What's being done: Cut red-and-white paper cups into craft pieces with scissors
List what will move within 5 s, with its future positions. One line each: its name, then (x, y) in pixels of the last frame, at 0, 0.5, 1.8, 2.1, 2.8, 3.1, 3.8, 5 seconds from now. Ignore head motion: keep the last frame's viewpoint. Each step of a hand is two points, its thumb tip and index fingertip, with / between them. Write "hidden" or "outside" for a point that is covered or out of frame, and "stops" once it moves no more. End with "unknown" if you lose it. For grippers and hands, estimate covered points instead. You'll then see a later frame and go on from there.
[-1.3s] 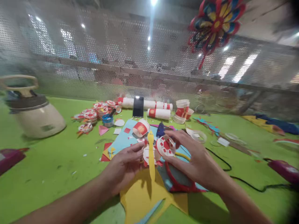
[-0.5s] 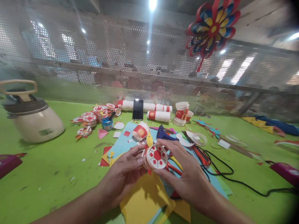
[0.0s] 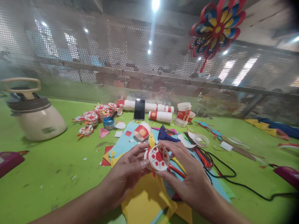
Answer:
red-patterned paper cup disc: (160, 158) (159, 157) (159, 159) (158, 159) (159, 159) (159, 159) (158, 159) (153, 166)
left hand: (149, 162)/(151, 146) (148, 160)/(150, 145) (149, 161)/(152, 145) (149, 163)/(151, 146) (150, 164)/(152, 143) (151, 164)/(154, 148) (154, 162)/(161, 150) (150, 158)/(153, 151)
right hand: (162, 167)/(160, 145) (163, 167)/(160, 147) (160, 169)/(157, 147) (159, 169)/(157, 147) (165, 169)/(160, 148) (162, 169)/(160, 148) (159, 169)/(160, 149) (173, 153)/(168, 158)

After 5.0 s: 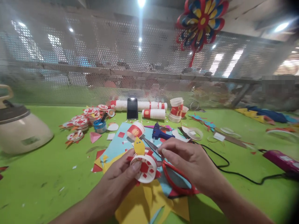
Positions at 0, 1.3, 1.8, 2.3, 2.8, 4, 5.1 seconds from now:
red-patterned paper cup disc: (144, 168) (144, 173) (143, 173) (142, 173) (137, 163) (134, 161) (137, 160)
paper cup turtle body with yellow head and tail: (142, 162) (143, 169) (143, 170) (142, 171) (137, 165) (134, 162) (137, 164)
left hand: (140, 159)/(145, 151) (159, 180)/(142, 162) (156, 176)/(142, 165) (156, 177)/(143, 167) (149, 164)/(143, 158) (143, 156)/(137, 145) (144, 161)/(139, 155)
right hand: (162, 152)/(158, 158) (152, 161)/(153, 171) (153, 162)/(154, 171) (151, 162)/(154, 171) (151, 155)/(153, 164) (148, 167)/(152, 181) (148, 160)/(151, 170)

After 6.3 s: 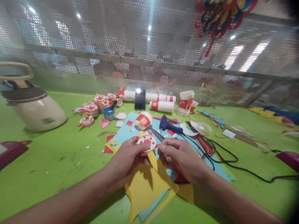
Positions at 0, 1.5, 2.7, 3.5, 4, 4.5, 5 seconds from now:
red-patterned paper cup disc: (147, 144) (148, 146) (151, 149) (149, 146) (148, 151) (154, 142) (154, 144)
paper cup turtle body with yellow head and tail: (147, 147) (149, 149) (151, 156) (148, 153) (147, 157) (154, 147) (152, 147)
left hand: (152, 144)/(149, 145) (156, 146)/(149, 142) (156, 151)/(162, 152) (152, 148)/(154, 152) (151, 142)/(154, 155) (146, 135)/(143, 134) (149, 148)/(160, 140)
right hand: (158, 147)/(163, 157) (159, 155)/(159, 160) (157, 145)/(159, 160) (163, 160)/(153, 150) (159, 161)/(153, 157) (163, 149)/(160, 144) (164, 151)/(159, 144)

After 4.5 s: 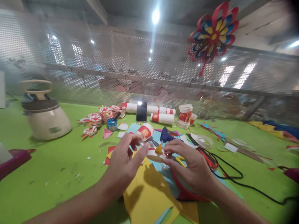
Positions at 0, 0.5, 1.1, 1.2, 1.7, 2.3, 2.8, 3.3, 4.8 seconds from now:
red-patterned paper cup disc: (156, 152) (156, 153) (158, 155) (158, 155) (158, 146) (148, 148) (144, 143) (148, 144) (142, 138)
paper cup turtle body with yellow head and tail: (155, 157) (154, 157) (157, 159) (158, 158) (158, 152) (148, 152) (144, 143) (148, 144) (142, 138)
left hand: (148, 145)/(145, 144) (151, 159)/(161, 149) (152, 160)/(165, 155) (152, 160)/(164, 155) (152, 156)/(154, 137) (151, 147)/(153, 147) (149, 142)/(147, 141) (148, 143)/(145, 135) (145, 138)/(140, 131)
right hand: (164, 159)/(161, 154) (165, 162)/(160, 154) (167, 164)/(160, 160) (167, 163)/(160, 156) (168, 158)/(161, 152) (161, 163)/(155, 143) (158, 167)/(154, 178) (225, 216)/(209, 208) unknown

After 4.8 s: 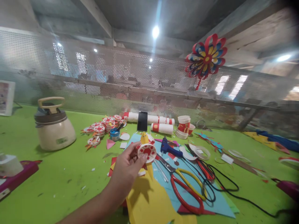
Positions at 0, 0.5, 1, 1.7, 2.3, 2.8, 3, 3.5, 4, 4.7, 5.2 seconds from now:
red-patterned paper cup disc: (147, 153) (153, 161) (158, 163) (163, 166) (163, 168) (163, 169) (163, 170) (159, 177) (160, 169) (156, 168) (156, 167)
paper cup turtle body with yellow head and tail: (146, 153) (151, 159) (153, 162) (159, 164) (159, 166) (159, 166) (159, 166) (158, 172) (160, 172) (157, 172) (156, 170)
left hand: (150, 154)/(144, 146) (155, 162)/(150, 150) (154, 176)/(154, 151) (157, 167)/(161, 153) (158, 170)/(163, 154) (159, 169)/(163, 154) (157, 168)/(161, 154) (151, 165)/(158, 153) (155, 163)/(157, 168) (152, 165)/(154, 170) (153, 166)/(154, 169)

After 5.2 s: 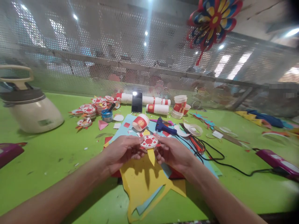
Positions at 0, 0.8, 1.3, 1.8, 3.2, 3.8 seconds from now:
red-patterned paper cup disc: (149, 142) (150, 142) (149, 139) (145, 132) (146, 132) (148, 138)
paper cup turtle body with yellow head and tail: (149, 145) (150, 145) (149, 140) (145, 133) (146, 133) (147, 139)
left hand: (146, 141)/(147, 144) (147, 138)/(151, 145) (146, 137)/(148, 136) (144, 132)/(143, 135) (145, 132)/(143, 137) (146, 137)/(147, 133)
right hand: (155, 135)/(153, 145) (156, 136)/(154, 147) (155, 140)/(154, 146) (159, 133)/(155, 144) (146, 151)/(152, 157) (159, 134)/(156, 133)

